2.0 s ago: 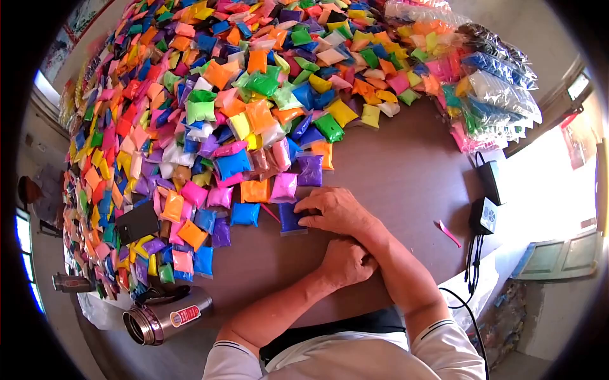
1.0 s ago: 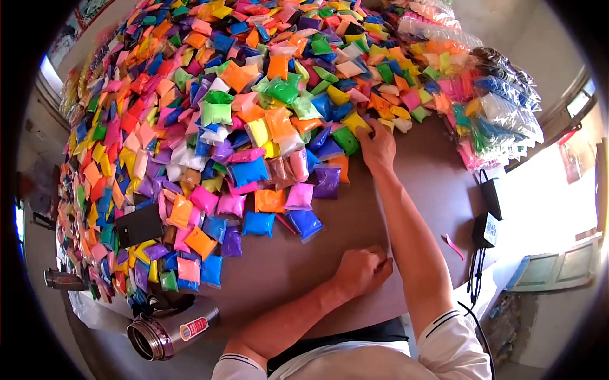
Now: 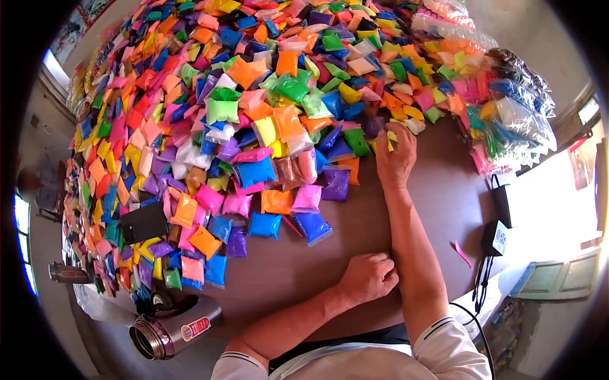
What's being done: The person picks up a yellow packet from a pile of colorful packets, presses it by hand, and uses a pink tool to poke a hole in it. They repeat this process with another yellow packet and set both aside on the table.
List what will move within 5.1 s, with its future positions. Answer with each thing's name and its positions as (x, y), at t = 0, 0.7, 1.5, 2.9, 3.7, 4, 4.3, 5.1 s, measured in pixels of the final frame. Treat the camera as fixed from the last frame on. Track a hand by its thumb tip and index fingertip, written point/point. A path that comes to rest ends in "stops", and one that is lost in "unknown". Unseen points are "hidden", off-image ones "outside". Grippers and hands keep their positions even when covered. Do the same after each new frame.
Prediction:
bright yellow packet: (278, 149) (277, 149) (380, 178) (379, 212) (377, 210) (379, 210) (379, 211) (384, 215)
bright yellow packet: (390, 140) (384, 151) stops
left hand: (395, 270)/(386, 273) (393, 273)/(396, 267) (396, 266)/(386, 271) (378, 232)/(385, 240) (373, 230)/(379, 241) (374, 230)/(380, 242) (373, 229)/(379, 243) (377, 234)/(377, 248)
right hand: (387, 133)/(392, 125) (286, 158)/(282, 146) (386, 173)/(377, 168) (379, 217)/(374, 209) (379, 212)/(372, 214) (379, 211)/(372, 212) (382, 204)/(374, 208) (379, 211)/(376, 216)

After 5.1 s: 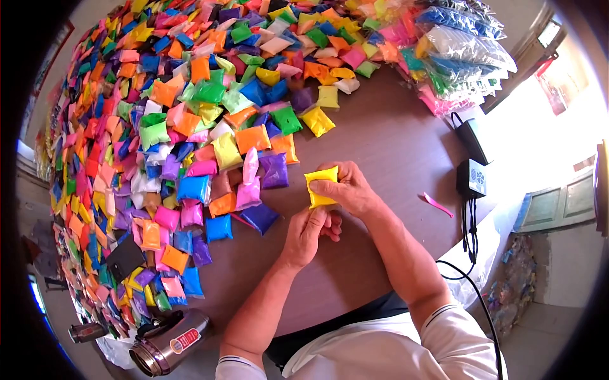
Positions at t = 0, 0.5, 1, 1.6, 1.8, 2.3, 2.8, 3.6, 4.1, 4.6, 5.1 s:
left hand: (320, 209)/(328, 222) (321, 209)/(329, 225) (318, 206)/(330, 220) (317, 206)/(330, 220) (317, 206)/(330, 219) (314, 205)/(328, 220) (311, 202)/(325, 219) (301, 198)/(328, 215) (323, 208)/(334, 220) stops
right hand: (313, 184)/(314, 189) (316, 177)/(312, 180) (315, 178)/(314, 195) (321, 171)/(318, 189) (312, 177)/(314, 193) (311, 189)/(313, 200) (321, 182)/(311, 188) (325, 187)/(320, 175) (320, 187)/(316, 188) (314, 192)/(313, 197) (314, 193)/(315, 197)

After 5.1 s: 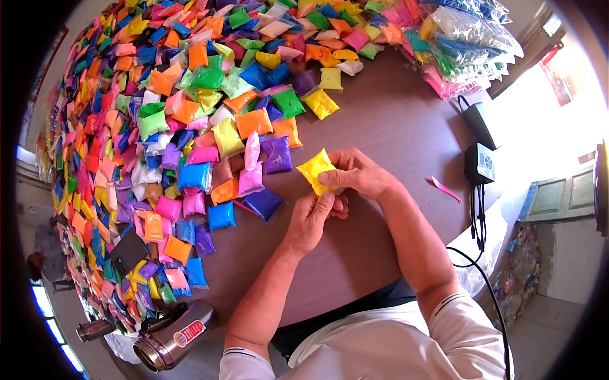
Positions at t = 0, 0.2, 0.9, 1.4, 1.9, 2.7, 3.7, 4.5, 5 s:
left hand: (327, 190)/(342, 200) (329, 191)/(341, 201) (329, 191)/(342, 204) (328, 191)/(339, 207) (329, 191)/(342, 204) (336, 195)/(342, 215) stops
right hand: (319, 176)/(319, 181) (317, 179)/(316, 181) (326, 179)/(319, 179) (323, 169)/(319, 171) (317, 177)/(318, 176) (324, 171)/(323, 177) (323, 170)/(316, 169) (327, 179)/(323, 183) (328, 172)/(326, 178)

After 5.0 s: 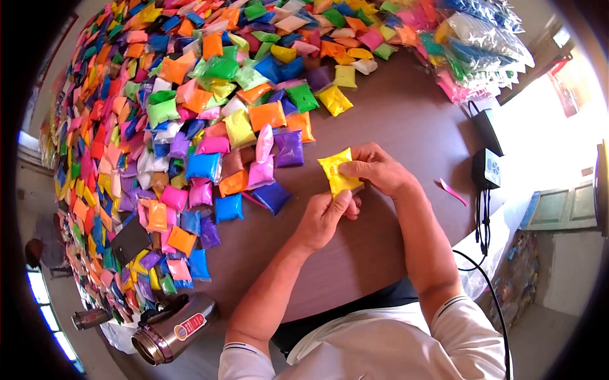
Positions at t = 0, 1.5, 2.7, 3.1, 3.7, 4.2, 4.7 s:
bright yellow packet: (339, 172) (259, 251) (361, 172) (356, 179) (349, 178) (365, 194) (353, 211)
pink plastic tool: (453, 193) (453, 193) (453, 193) (453, 193) (453, 193) (442, 183) (432, 190)
left hand: (346, 192)/(353, 210) (376, 222)/(365, 225) (360, 207)/(360, 210) (353, 196)/(360, 199) (341, 187)/(355, 191) (362, 207)/(356, 208) (352, 224)/(347, 219)
right hand: (341, 168)/(338, 175) (261, 251)/(257, 234) (359, 167)/(356, 161) (355, 179)/(349, 181) (355, 171)/(344, 172) (452, 186)/(459, 178) (439, 198)/(442, 194)

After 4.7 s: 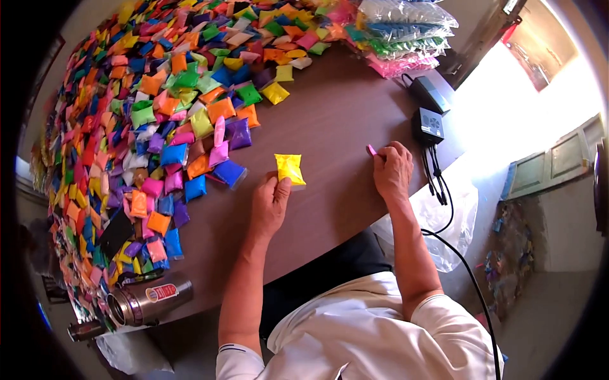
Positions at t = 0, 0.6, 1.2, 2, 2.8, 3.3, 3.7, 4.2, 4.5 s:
bright yellow packet: (289, 169) (287, 209) (291, 209) (283, 208) (299, 233) (297, 265) (299, 263) (302, 258) (302, 256)
pink plastic tool: (374, 153) (350, 174) (312, 202) (292, 198) (298, 217) (292, 245) (296, 234) (310, 257) (307, 247)
left hand: (288, 177)/(288, 180) (295, 219)/(287, 217) (295, 222)/(287, 222) (289, 218)/(281, 216) (298, 240)/(287, 238) (288, 271)/(296, 273) (290, 273)/(304, 275) (296, 269)/(309, 274) (299, 269)/(310, 277)
right hand: (378, 157)/(381, 153) (355, 175)/(357, 169) (321, 204)/(320, 198) (297, 198)/(297, 193) (304, 218)/(303, 215) (299, 247)/(299, 245) (300, 240)/(302, 237) (315, 261)/(320, 258) (314, 249)/(318, 249)

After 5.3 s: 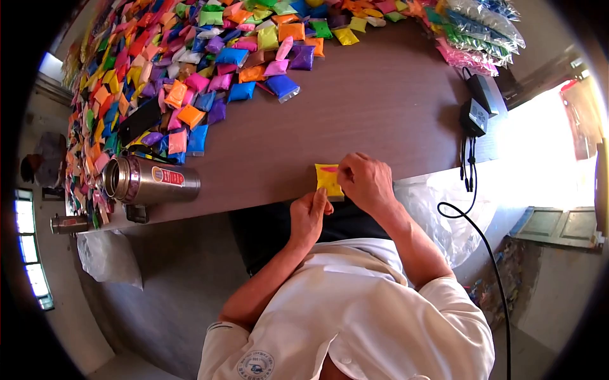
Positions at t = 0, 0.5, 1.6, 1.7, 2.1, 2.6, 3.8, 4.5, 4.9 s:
bright yellow packet: (328, 180) (321, 175) (330, 164) (323, 160) (323, 162) (322, 157) (318, 164) (331, 162) (321, 164)
pink plastic tool: (334, 170) (320, 180) (369, 123) (362, 121) (361, 125) (343, 132) (315, 145) (328, 137) (350, 126)
left hand: (324, 190)/(331, 207) (324, 189)/(330, 204) (328, 176)/(325, 189) (323, 170)/(322, 182) (318, 174)/(322, 185) (314, 162)/(322, 179) (328, 181)/(326, 181) (335, 183)/(326, 187) (331, 175)/(326, 176)
right hand: (342, 167)/(347, 171) (329, 177)/(334, 176) (373, 135)/(373, 124) (368, 137)/(363, 130) (363, 140)/(359, 136) (339, 146)/(343, 141) (321, 160)/(318, 158) (334, 150)/(332, 151) (356, 134)/(347, 125)

